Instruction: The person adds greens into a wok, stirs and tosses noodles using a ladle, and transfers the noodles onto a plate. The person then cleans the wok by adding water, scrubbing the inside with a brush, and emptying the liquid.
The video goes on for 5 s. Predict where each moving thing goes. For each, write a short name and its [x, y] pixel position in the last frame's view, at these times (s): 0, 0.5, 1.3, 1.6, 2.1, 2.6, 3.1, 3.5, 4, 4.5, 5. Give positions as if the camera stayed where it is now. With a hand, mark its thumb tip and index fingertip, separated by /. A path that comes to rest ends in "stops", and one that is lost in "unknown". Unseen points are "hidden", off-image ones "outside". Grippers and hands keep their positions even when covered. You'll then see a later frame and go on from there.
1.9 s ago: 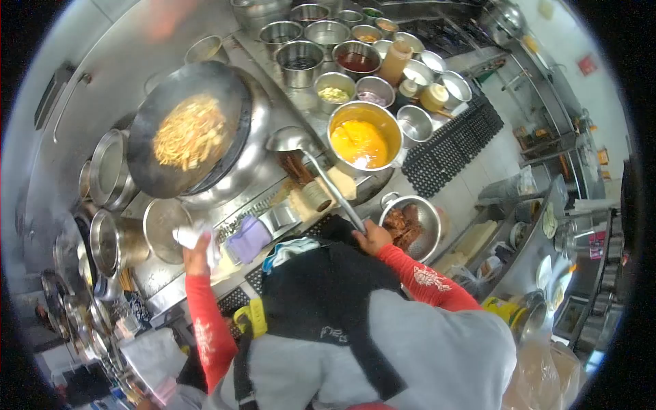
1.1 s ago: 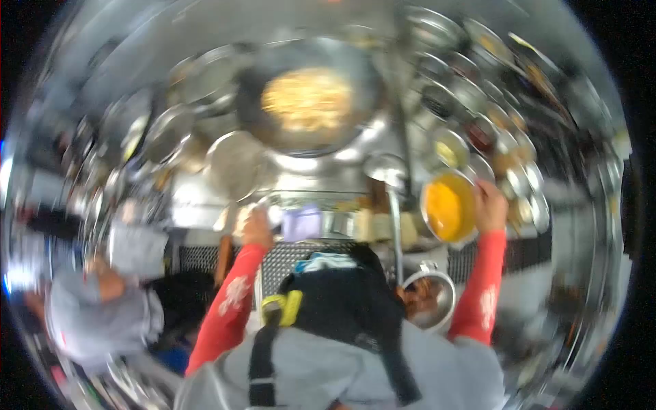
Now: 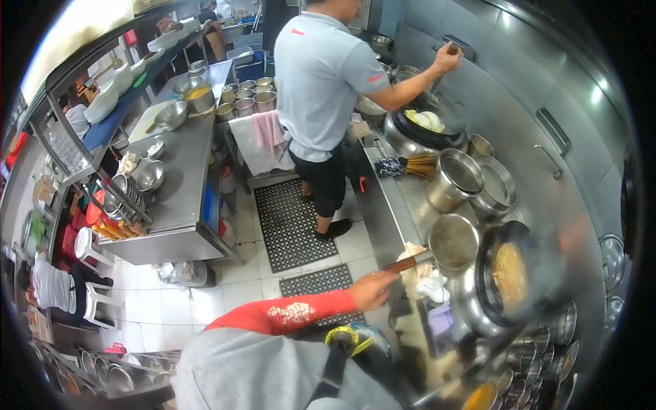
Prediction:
left hand: [385, 292]/[397, 274] [326, 283]/[331, 270] [357, 288]/[365, 274] [310, 234]/[313, 220] [114, 153]/[99, 148] [88, 132]/[73, 138] [74, 161]/[61, 165] [86, 134]/[73, 139] [83, 139]/[71, 141] [74, 157]/[62, 164] [82, 143]/[69, 151]
right hand: [436, 346]/[440, 343] outside [529, 390]/[532, 394] [516, 294]/[525, 290] [289, 125]/[290, 120] [237, 65]/[237, 64] [231, 90]/[229, 86] [227, 95]/[228, 93] [230, 92]/[229, 93] [229, 89]/[229, 88] [230, 88]/[228, 87]

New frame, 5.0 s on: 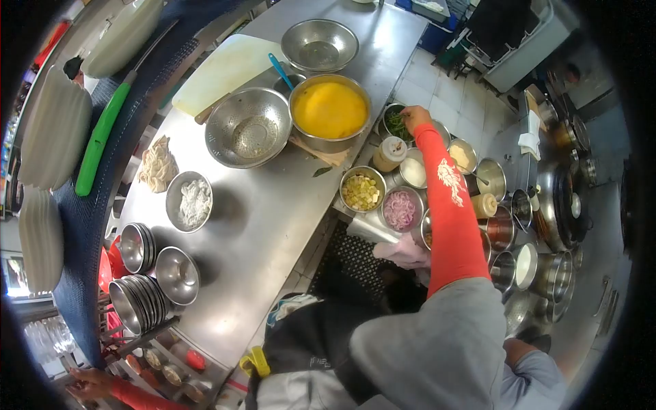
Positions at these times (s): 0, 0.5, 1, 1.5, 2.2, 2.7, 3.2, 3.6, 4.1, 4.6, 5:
bunch of greens: [398, 123] [410, 110] [366, 159] [312, 340] outside outside outside outside outside outside outside
right hand: [403, 120]/[401, 113] [418, 102]/[418, 97] [365, 175]/[369, 156] [273, 388]/[274, 382] outside outside outside outside unknown

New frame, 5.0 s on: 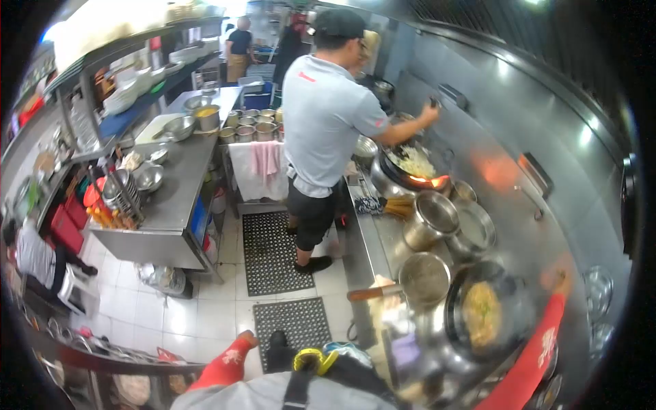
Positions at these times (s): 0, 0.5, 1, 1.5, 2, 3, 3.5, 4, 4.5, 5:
left hand: [257, 339]/[253, 338] [262, 347]/[256, 347] [261, 348]/[256, 346] [249, 345]/[242, 341] [242, 312]/[243, 308] [262, 311]/[263, 310] [258, 339]/[258, 336] [277, 337]/[276, 332] [274, 346]/[274, 341] [259, 348]/[259, 343]
right hand: [561, 274]/[563, 268] [560, 275]/[564, 267] [546, 273]/[548, 270] [469, 299]/[470, 287] [320, 368]/[321, 372] [325, 394]/[327, 396] [334, 385]/[335, 385] [355, 401]/[355, 395] [341, 393]/[339, 389] [337, 383]/[334, 379]

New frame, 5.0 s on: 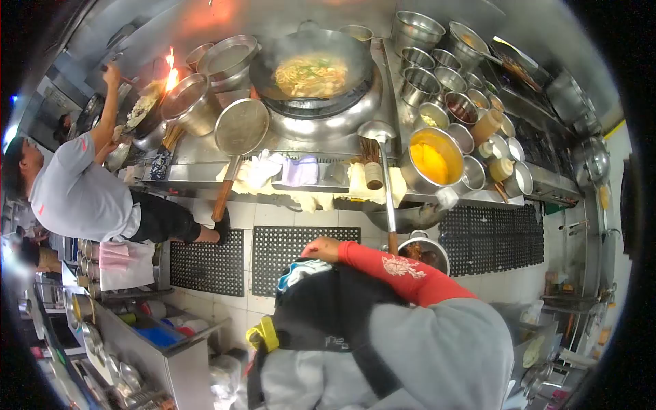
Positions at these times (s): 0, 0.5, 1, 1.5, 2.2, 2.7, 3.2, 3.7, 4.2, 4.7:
left hand: [276, 311]/[272, 308] [272, 299]/[269, 297] [273, 299]/[270, 299] [238, 265]/[275, 251] [271, 240]/[307, 245] [262, 238]/[299, 243] [279, 249]/[295, 246] [273, 265]/[284, 275] [271, 270]/[294, 251] [276, 271]/[297, 245]
right hand: [306, 257]/[303, 257] [316, 254]/[315, 254] [309, 249]/[304, 247] [260, 282]/[258, 292] [272, 261]/[272, 277] [273, 257]/[268, 259] [280, 263]/[267, 251] [283, 265]/[266, 267] [279, 271]/[265, 272] [277, 270]/[265, 269]

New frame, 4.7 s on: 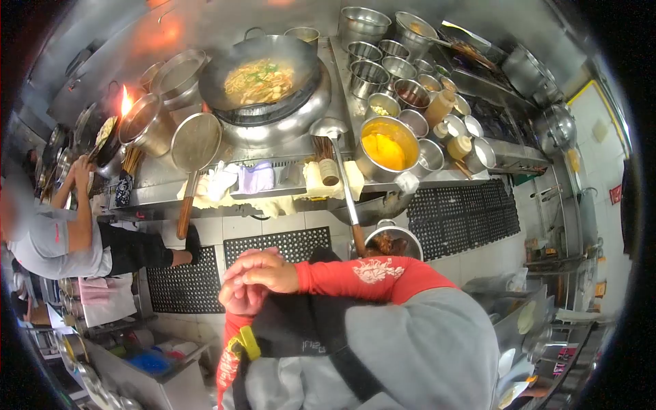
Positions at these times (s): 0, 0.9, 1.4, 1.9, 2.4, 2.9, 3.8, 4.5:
long steel ladle with wooden handle: [343, 181] [343, 181] [343, 181] [343, 181] [343, 181] [339, 173] [326, 92] [290, 88]
white cloth: [221, 178] [221, 178] [221, 178] [221, 178] [221, 178] [223, 180] [205, 158] [249, 120]
left hand: [238, 278]/[257, 250] [240, 270]/[262, 252] [241, 266]/[241, 287] [226, 272]/[230, 294] [183, 273]/[193, 274] [218, 201]/[211, 180] [187, 140]/[208, 134] [238, 94]/[248, 100]
right hand: [240, 277]/[229, 278] [247, 271]/[232, 271] [247, 268]/[231, 268] [229, 273]/[214, 274] [178, 274]/[169, 273] [335, 204]/[343, 194] [315, 150]/[323, 135] [282, 110]/[294, 96]

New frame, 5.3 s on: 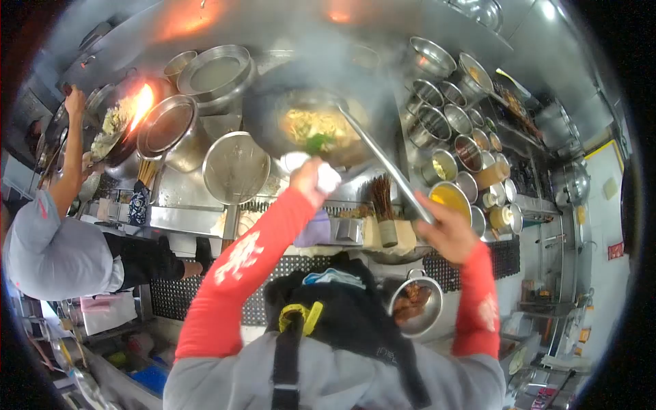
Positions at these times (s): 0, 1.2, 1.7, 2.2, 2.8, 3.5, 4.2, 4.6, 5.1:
long steel ladle with wooden handle: [375, 150] [372, 167] [368, 144] [387, 119] [326, 115] [366, 146] [371, 163] [369, 150] [360, 142]
white cloth: [312, 170] [318, 198] [307, 176] [309, 155] [313, 154] [313, 152] [305, 205] [303, 213] [301, 193]
black wok: [322, 115] [321, 127] [323, 115] [318, 105] [318, 99] [321, 102] [319, 129] [321, 128] [322, 121]
stir-fried noodles: [321, 127] [323, 106] [316, 115] [316, 108] [314, 107] [326, 129] [327, 88] [329, 90] [321, 107]
left hand: [318, 156]/[322, 158] [323, 183]/[331, 185] [316, 167]/[320, 168] [317, 145]/[318, 146] [322, 144]/[323, 146] [319, 145]/[320, 145] [319, 187]/[327, 190] [318, 192]/[327, 196] [313, 182]/[317, 182]
right hand: [423, 226]/[416, 191] [420, 220]/[408, 189] [390, 228]/[395, 197] [378, 178]/[389, 157] [354, 164]/[353, 142] [401, 200]/[395, 173] [419, 217]/[409, 198] [411, 203]/[404, 187] [391, 225]/[395, 198]

